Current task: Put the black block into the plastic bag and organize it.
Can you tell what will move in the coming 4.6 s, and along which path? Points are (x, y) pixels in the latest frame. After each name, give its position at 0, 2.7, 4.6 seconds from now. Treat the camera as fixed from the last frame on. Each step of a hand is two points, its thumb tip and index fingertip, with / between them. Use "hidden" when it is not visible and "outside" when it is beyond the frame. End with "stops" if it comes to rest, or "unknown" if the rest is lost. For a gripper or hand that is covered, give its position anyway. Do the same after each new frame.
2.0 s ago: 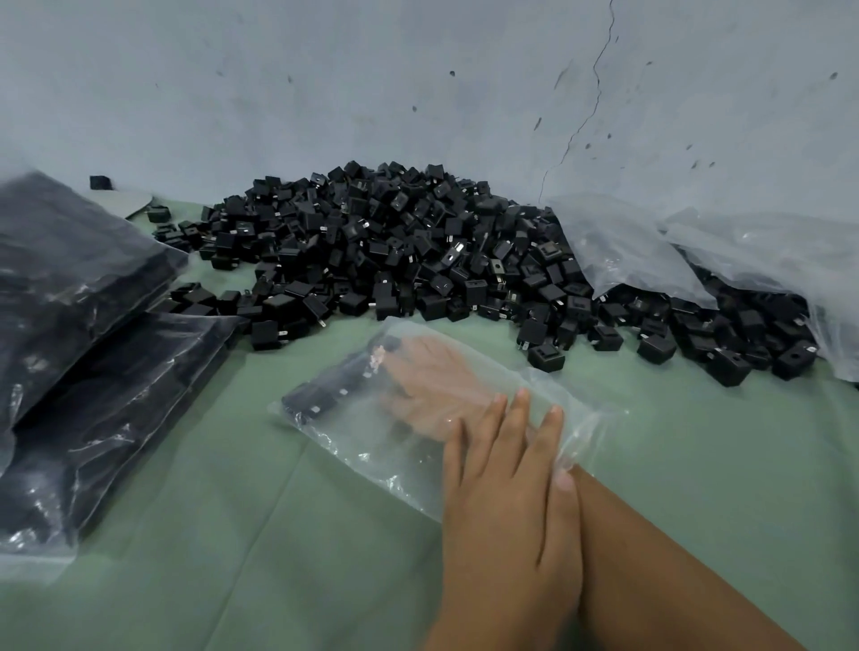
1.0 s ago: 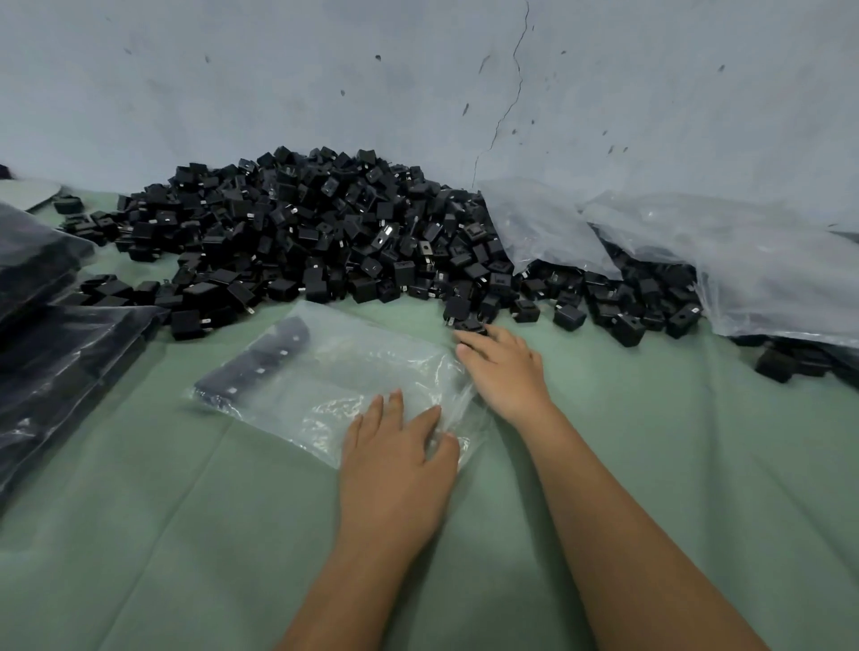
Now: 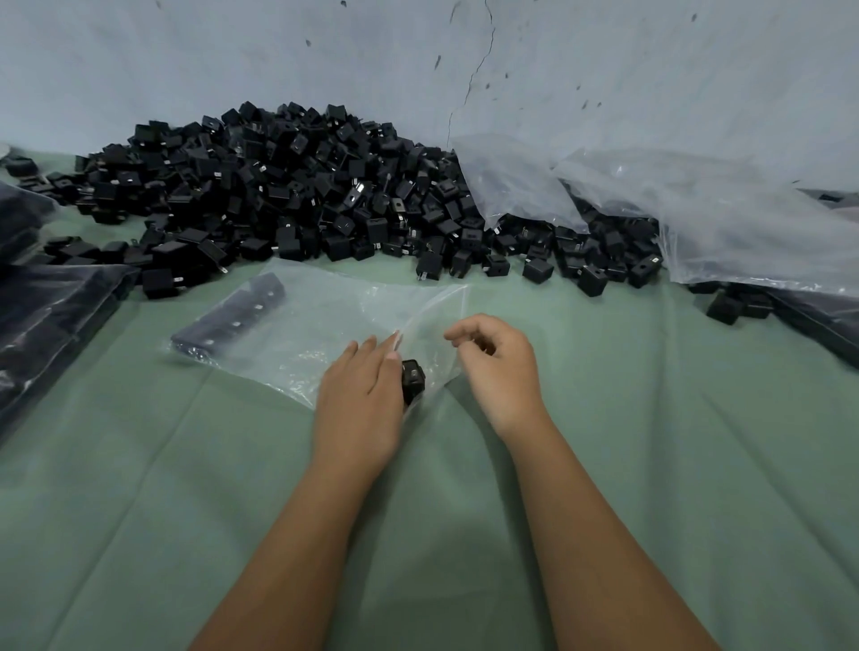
clear plastic zip bag: (322, 336) (346, 337) (391, 375)
black plug block: (411, 378) hidden (331, 284)
left hand: (384, 353)/(395, 328) (460, 370)/(474, 334) (382, 355)/(367, 314)

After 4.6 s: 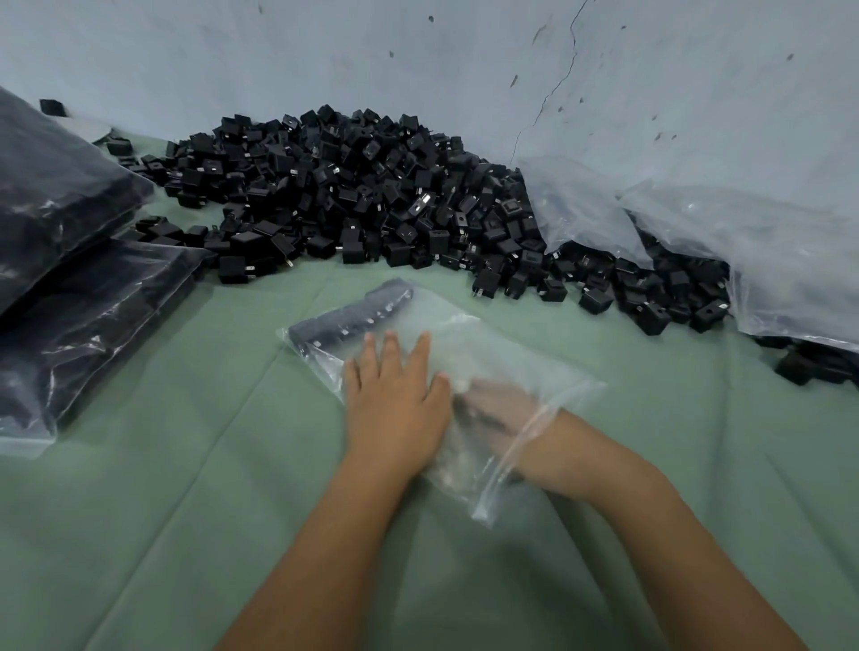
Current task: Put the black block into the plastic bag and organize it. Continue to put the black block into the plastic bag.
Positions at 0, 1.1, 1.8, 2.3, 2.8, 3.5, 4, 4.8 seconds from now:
clear plastic zip bag: (443, 389) (426, 476) (434, 478) (417, 442) (376, 382) (411, 387) (402, 371) (403, 375)
black plug block: (396, 293) (454, 343) (464, 343) (443, 286) stops
black plug block: hidden hidden hidden hidden hidden (538, 287) (475, 296) (438, 360)
left hand: (437, 368)/(426, 325) (419, 386)/(429, 347) (429, 385)/(444, 365) (413, 359)/(428, 356) (448, 374)/(457, 368) (451, 303)/(469, 279) (400, 367)/(417, 350) (429, 484)/(444, 453)
right hand: (482, 431)/(460, 394) (446, 359)/(443, 324) (472, 357)/(486, 315) (440, 295)/(445, 269) (376, 258)/(362, 226) (532, 298)/(531, 272) (449, 310)/(476, 278) (403, 359)/(439, 331)

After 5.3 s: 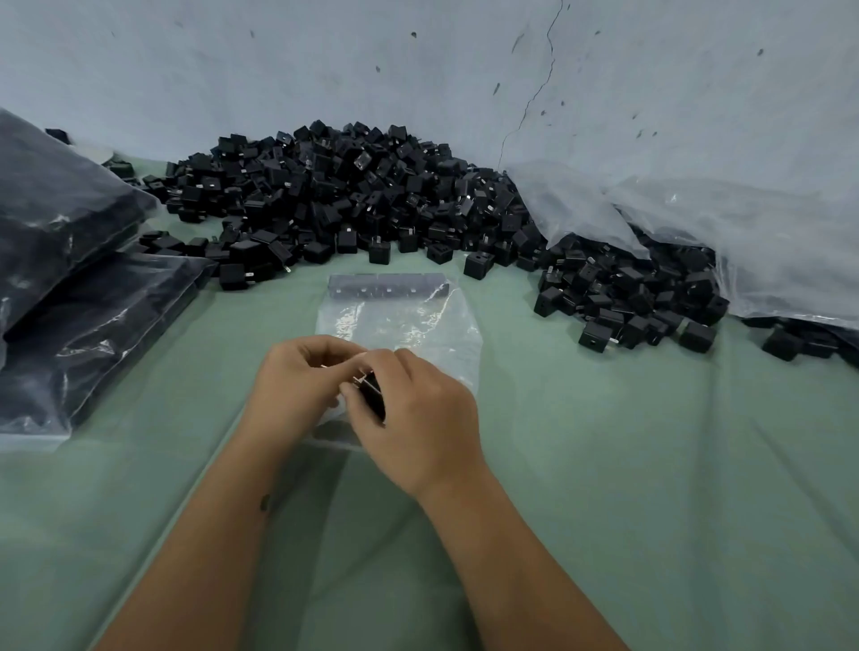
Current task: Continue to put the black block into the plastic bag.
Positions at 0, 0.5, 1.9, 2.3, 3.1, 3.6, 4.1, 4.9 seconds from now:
clear plastic zip bag: (396, 349) (406, 353) (411, 358) (412, 361) (417, 345) (419, 356) (420, 355) (408, 341)
black plug block: (372, 393) (390, 400) (347, 325) (341, 303) (349, 297) stops
black plug block: (595, 337) (595, 337) (595, 337) (595, 337) (595, 337) (589, 337) (583, 336) (384, 364)
left hand: (366, 358)/(374, 359) (392, 365)/(398, 367) (328, 355)/(343, 322) (320, 356)/(347, 326) (329, 351)/(357, 335) (344, 346)/(373, 332) (428, 409)/(433, 364) (384, 370)/(404, 367)
right hand: (349, 379)/(367, 367) (399, 376)/(392, 381) (339, 356)/(341, 349) (343, 341)/(341, 323) (410, 379)/(406, 373) (575, 342)/(591, 299) (566, 350)/(600, 325) (379, 370)/(385, 325)

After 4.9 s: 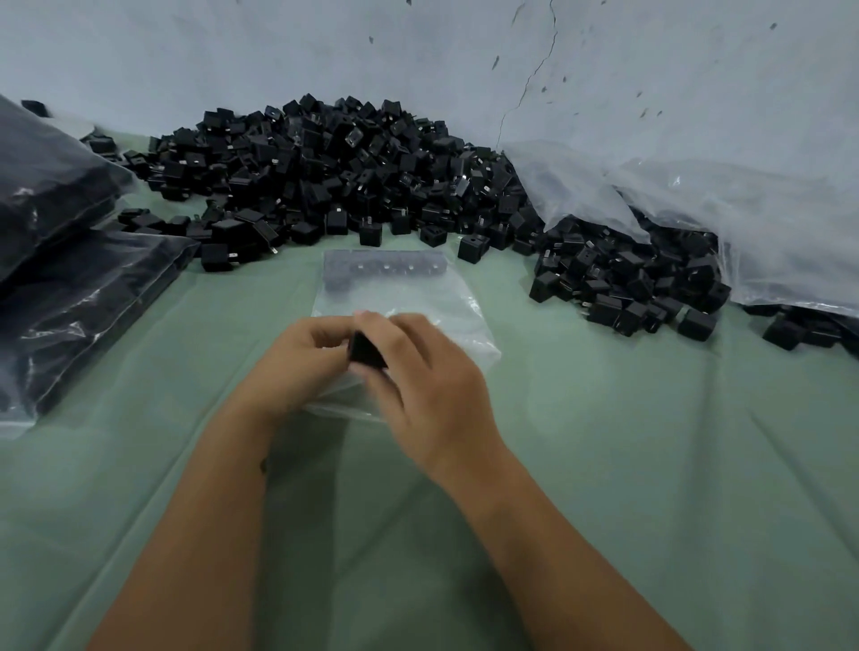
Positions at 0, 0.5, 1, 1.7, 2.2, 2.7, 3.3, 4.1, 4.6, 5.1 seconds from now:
clear plastic zip bag: (396, 326) (401, 330) (407, 331) (410, 336) (419, 341) (418, 344) (408, 336) (409, 349) stops
black plug block: (366, 349) (390, 378) (399, 366) (387, 331) (359, 280) (355, 280) (361, 288) stops
black plug block: (544, 287) (544, 287) (544, 287) (544, 287) (544, 287) (544, 287) (544, 287) (551, 308) (524, 319) (537, 310)
left hand: (370, 356)/(391, 353) (393, 361)/(400, 336) (318, 314)/(320, 296) (314, 329)/(316, 301) (317, 329)/(324, 300) (317, 327)/(323, 303) (320, 336)/(340, 310) (354, 342)/(377, 339) (352, 334)/(378, 327) (443, 425)/(454, 331)
right hand: (361, 356)/(368, 308) (386, 367)/(384, 358) (393, 377)/(389, 360) (378, 363)/(369, 344) (362, 321)/(351, 279) (357, 314)/(348, 275) (362, 393)/(357, 390) (556, 317)/(563, 291) (514, 320)/(514, 294) (527, 312)/(540, 274)

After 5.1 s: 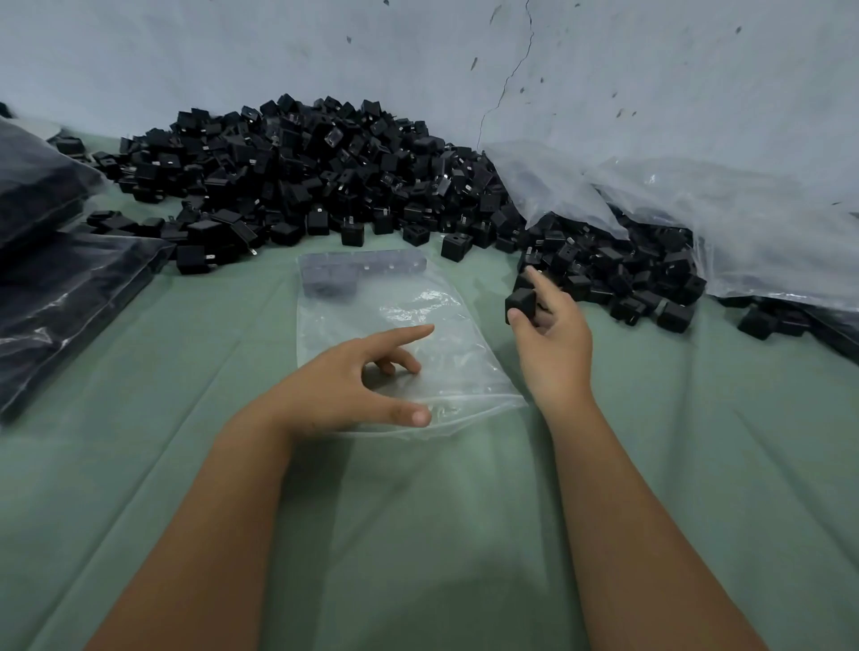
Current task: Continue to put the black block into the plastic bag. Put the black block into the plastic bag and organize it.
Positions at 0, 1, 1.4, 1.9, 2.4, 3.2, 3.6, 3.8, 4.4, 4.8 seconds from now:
clear plastic zip bag: (392, 342) (380, 328) (395, 339) (395, 341) (399, 342) (399, 344) (397, 350) (398, 352) (398, 352) (401, 342)
black plug block: (521, 306) (380, 378) (405, 361) (390, 329) (378, 301) (370, 286) stops
black plug block: hidden (539, 310) (539, 310) (539, 310) (539, 310) (539, 310) (538, 311) (538, 311) (537, 290) (323, 351)
left hand: (429, 422)/(438, 327) (378, 329)/(381, 325) (275, 267)/(327, 303) (278, 302)/(304, 305) (302, 334)/(311, 302) (360, 339)/(379, 314) (365, 350)/(382, 335) (365, 350)/(381, 339) (425, 419)/(430, 383) (360, 372)/(367, 366)
right hand: (511, 307)/(523, 270) (373, 369)/(372, 340) (397, 351)/(390, 349) (381, 358)/(371, 337) (376, 337)/(380, 315) (358, 385)/(358, 372) (507, 254)/(487, 248) (528, 322)/(542, 287) (529, 296)/(546, 270) (318, 357)/(328, 312)

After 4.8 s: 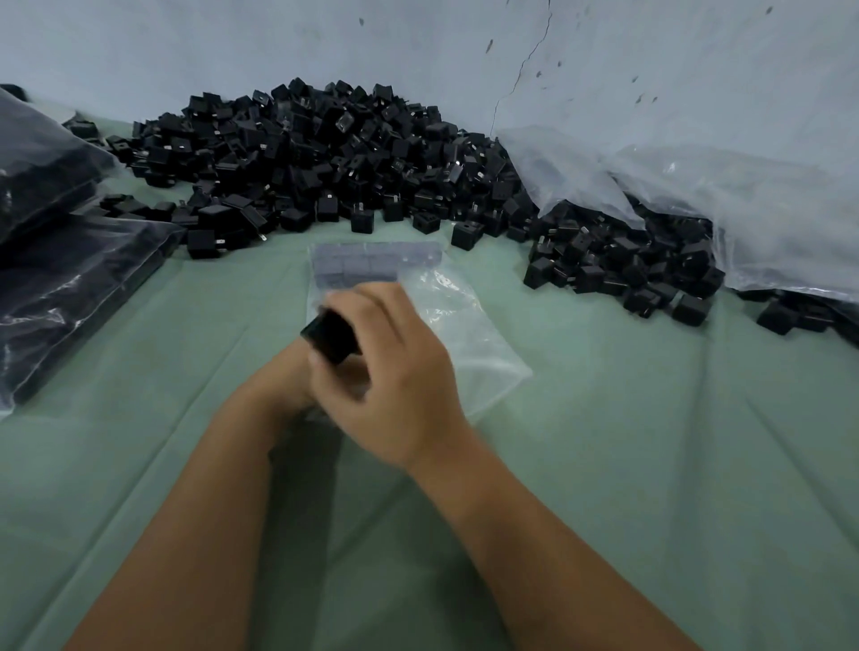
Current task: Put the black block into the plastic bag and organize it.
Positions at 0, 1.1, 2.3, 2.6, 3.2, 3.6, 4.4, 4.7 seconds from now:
clear plastic zip bag: (409, 329) (407, 332) (412, 337) (413, 338) (394, 306) (390, 310) (397, 317) (400, 317)
black plug block: (330, 336) (413, 355) (409, 276) (408, 275) (400, 260) stops
black plug block: hidden hidden hidden hidden hidden hidden (551, 283) (558, 311)
left hand: (368, 359)/(375, 353) (304, 271)/(317, 290) (326, 316)/(313, 297) (324, 315)/(313, 296) (323, 298)/(344, 280) (357, 316)/(374, 310) (369, 340)/(384, 333) (366, 338)/(385, 336)
right hand: (325, 342)/(335, 297) (414, 341)/(421, 368) (395, 312)/(403, 273) (390, 313)/(401, 275) unknown

